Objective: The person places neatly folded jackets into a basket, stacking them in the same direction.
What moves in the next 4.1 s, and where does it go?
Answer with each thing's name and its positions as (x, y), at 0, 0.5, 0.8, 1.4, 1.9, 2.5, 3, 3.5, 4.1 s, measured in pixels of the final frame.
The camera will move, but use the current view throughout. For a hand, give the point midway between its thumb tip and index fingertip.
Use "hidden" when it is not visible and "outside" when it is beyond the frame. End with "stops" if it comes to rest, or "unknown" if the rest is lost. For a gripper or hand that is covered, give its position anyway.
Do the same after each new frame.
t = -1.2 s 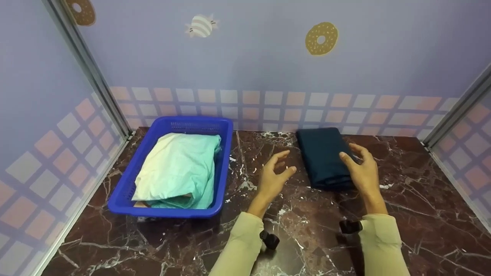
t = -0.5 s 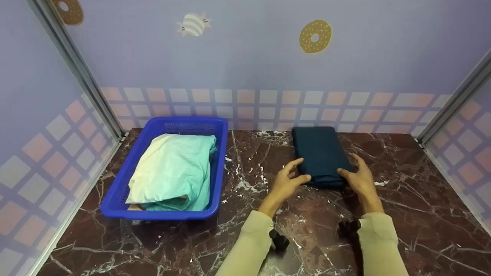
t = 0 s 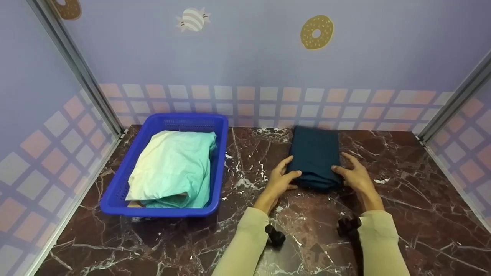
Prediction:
folded dark teal jacket: (315, 158) (314, 165) (312, 165) (309, 169) (306, 164) (302, 155) (298, 151) (283, 153) (256, 151)
left hand: (294, 161) (291, 164) (287, 163) (284, 157) (281, 154) (276, 146) (271, 142) (253, 142) (225, 137)
right hand: (334, 156) (330, 154) (327, 157) (321, 157) (319, 150) (317, 143) (317, 141) (305, 143) (279, 139)

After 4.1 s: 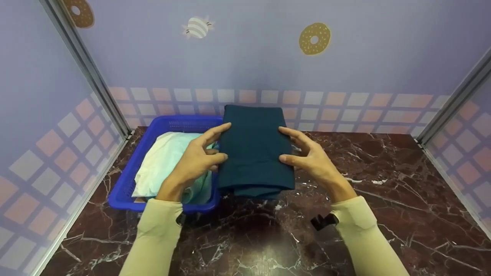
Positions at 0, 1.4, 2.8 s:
folded dark teal jacket: (255, 150) (187, 147) (176, 162)
left hand: (226, 137) (159, 132) (154, 151)
right hand: (278, 139) (211, 140) (194, 156)

